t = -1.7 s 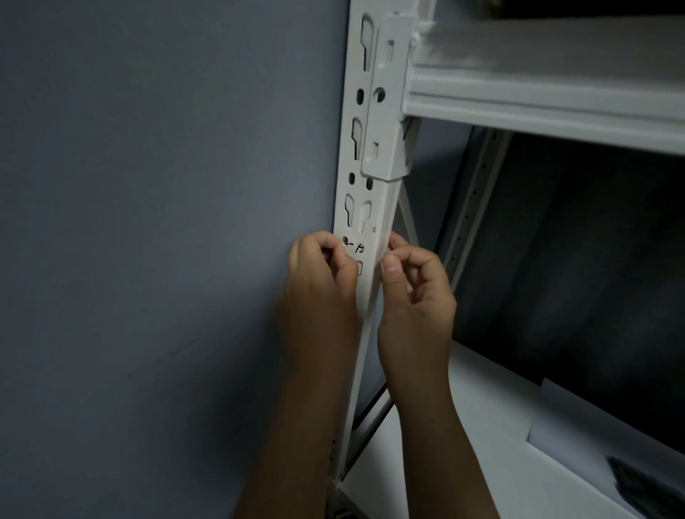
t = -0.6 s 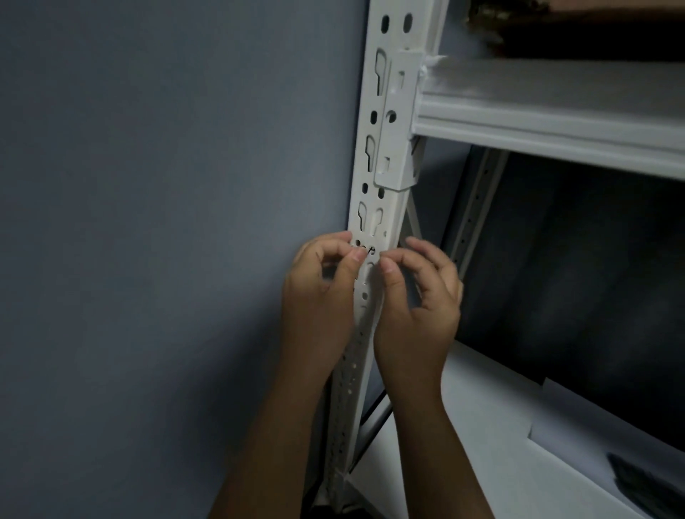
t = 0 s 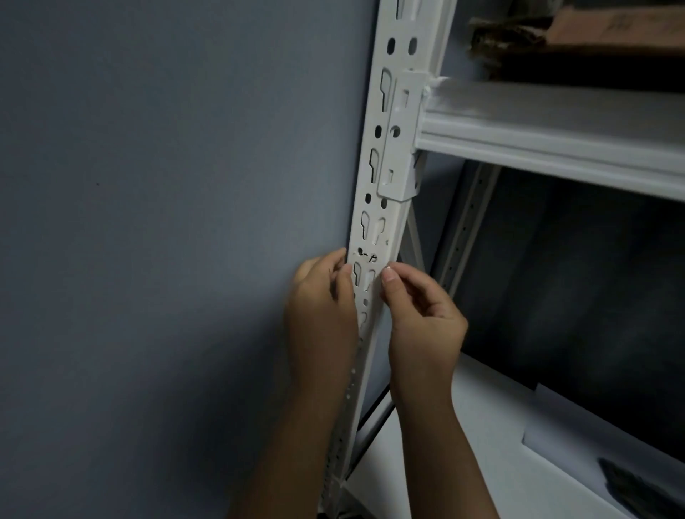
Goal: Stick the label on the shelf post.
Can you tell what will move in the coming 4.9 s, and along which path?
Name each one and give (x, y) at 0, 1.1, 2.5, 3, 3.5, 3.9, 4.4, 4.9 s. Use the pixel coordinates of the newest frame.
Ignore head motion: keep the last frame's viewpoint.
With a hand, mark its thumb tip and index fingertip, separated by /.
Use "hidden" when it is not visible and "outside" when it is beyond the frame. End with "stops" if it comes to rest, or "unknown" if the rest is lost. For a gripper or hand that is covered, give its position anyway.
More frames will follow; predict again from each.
left hand: (340, 262)/(344, 250) (362, 252)/(372, 252) (347, 278)/(356, 291) (349, 258)/(358, 252) (359, 257)/(361, 254) (367, 262)/(365, 259) (371, 264)/(367, 271) (362, 258)/(362, 260)
right hand: (386, 272)/(389, 262) (388, 267)/(395, 252) (363, 284)/(351, 270) (409, 269)/(408, 259) (402, 262)/(398, 253) stops

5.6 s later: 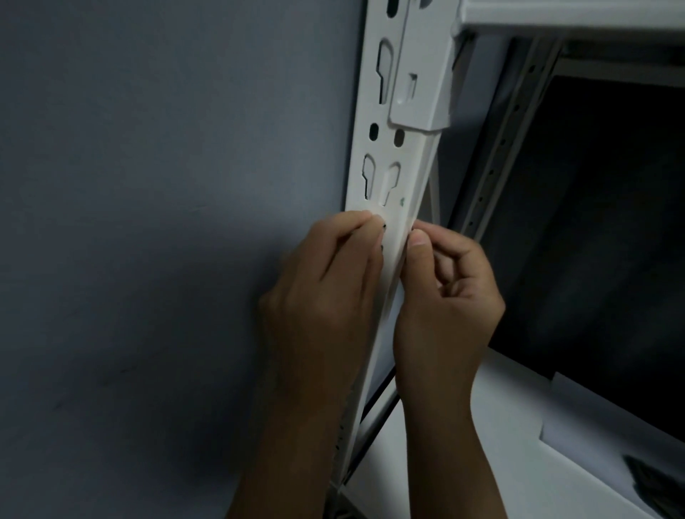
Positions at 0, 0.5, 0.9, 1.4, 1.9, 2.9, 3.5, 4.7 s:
left hand: (373, 241)/(362, 223) (364, 227)/(363, 227) (358, 228)/(359, 225) (366, 233)/(360, 223) (372, 235)/(365, 222) (376, 232)/(370, 233) (368, 227)/(362, 220) (371, 231)/(369, 235)

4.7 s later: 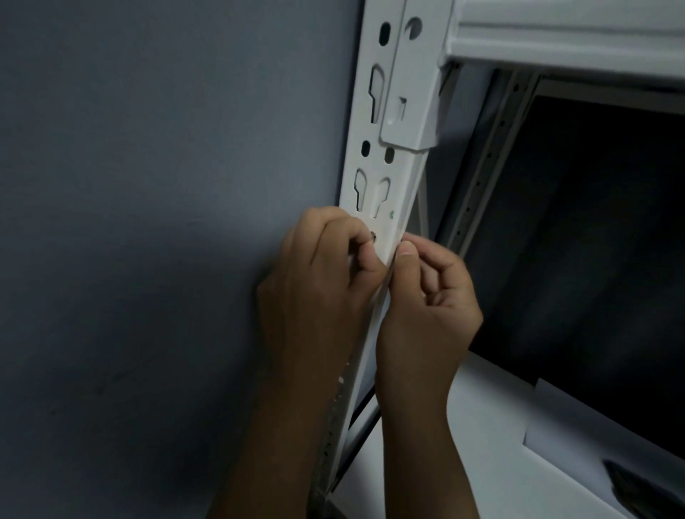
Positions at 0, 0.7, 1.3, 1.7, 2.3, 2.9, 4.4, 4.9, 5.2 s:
left hand: (361, 242)/(360, 245) (371, 231)/(354, 256) (338, 253)/(352, 258) (326, 266)/(362, 274) (335, 273)/(365, 290) (348, 280)/(382, 290) (383, 252)/(384, 232) (379, 238)/(383, 232) (372, 240)/(382, 242)
right hand: (403, 246)/(403, 235) (404, 243)/(404, 235) (397, 266)/(396, 245) (366, 307)/(371, 277) (375, 314)/(371, 302) (377, 309)/(372, 297) (394, 266)/(404, 259) (401, 276)/(407, 270) (391, 277)/(397, 273)

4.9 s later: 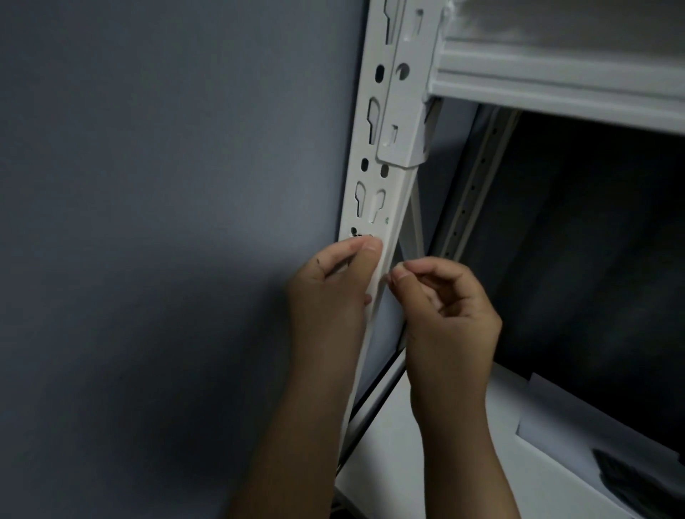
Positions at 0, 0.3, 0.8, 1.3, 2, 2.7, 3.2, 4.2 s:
left hand: (376, 240)/(380, 234) (370, 241)/(379, 243) (368, 244)/(371, 249) (363, 245)/(371, 254) (363, 242)/(372, 252) (355, 236)/(362, 246) (353, 243)/(369, 257) (363, 254)/(373, 264)
right hand: (395, 272)/(400, 267) (387, 273)/(392, 270) (394, 274)/(402, 270) (399, 275)/(407, 266) (404, 279)/(410, 270) (398, 277)/(406, 268) (398, 276)/(408, 266) (388, 274)/(411, 257)

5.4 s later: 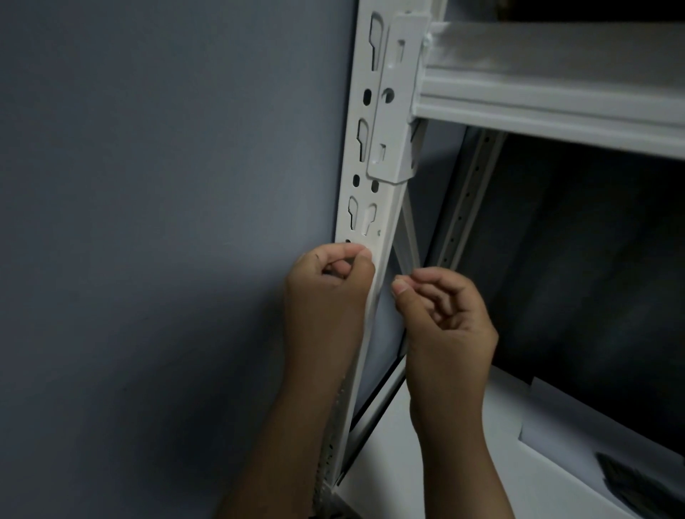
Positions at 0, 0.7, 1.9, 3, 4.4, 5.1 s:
left hand: (365, 252)/(369, 252) (365, 262)/(365, 264) (378, 279)/(386, 289) (362, 252)/(374, 255) (377, 276)/(385, 278) (363, 254)/(373, 260)
right hand: (396, 285)/(408, 274) (390, 285)/(406, 272) (387, 286)/(398, 269) (408, 280)/(425, 265) (387, 280)/(411, 262) (397, 274)/(416, 262)

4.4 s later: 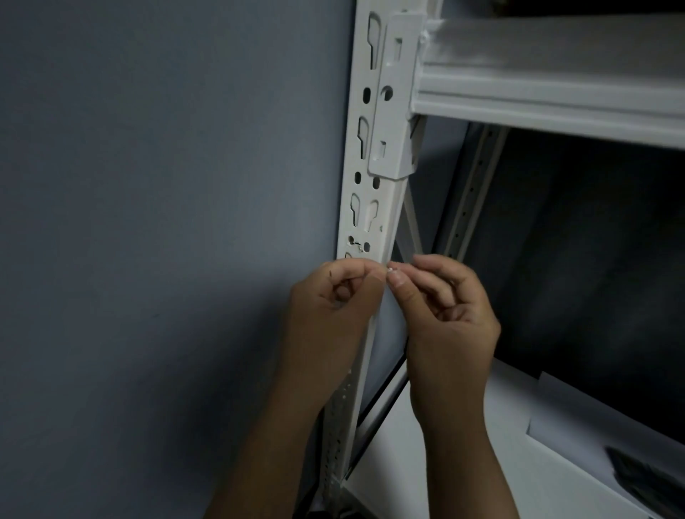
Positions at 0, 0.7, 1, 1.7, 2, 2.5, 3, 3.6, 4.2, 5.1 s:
left hand: (380, 271)/(388, 273) (366, 250)/(376, 256) (360, 249)/(372, 260) (351, 249)/(359, 258) (358, 251)/(351, 242) (366, 250)/(362, 258) (363, 258)/(363, 255) (351, 253)/(351, 248) (344, 250)/(345, 256) (356, 254)/(354, 261)
right hand: (390, 275)/(413, 257) (400, 269)/(418, 257) (399, 269)/(416, 259) (399, 268)/(416, 260) (395, 268)/(414, 260) (401, 268)/(416, 261) (401, 268)/(418, 260) (402, 269)/(417, 261) (391, 268)/(411, 258) (386, 269)/(399, 263)

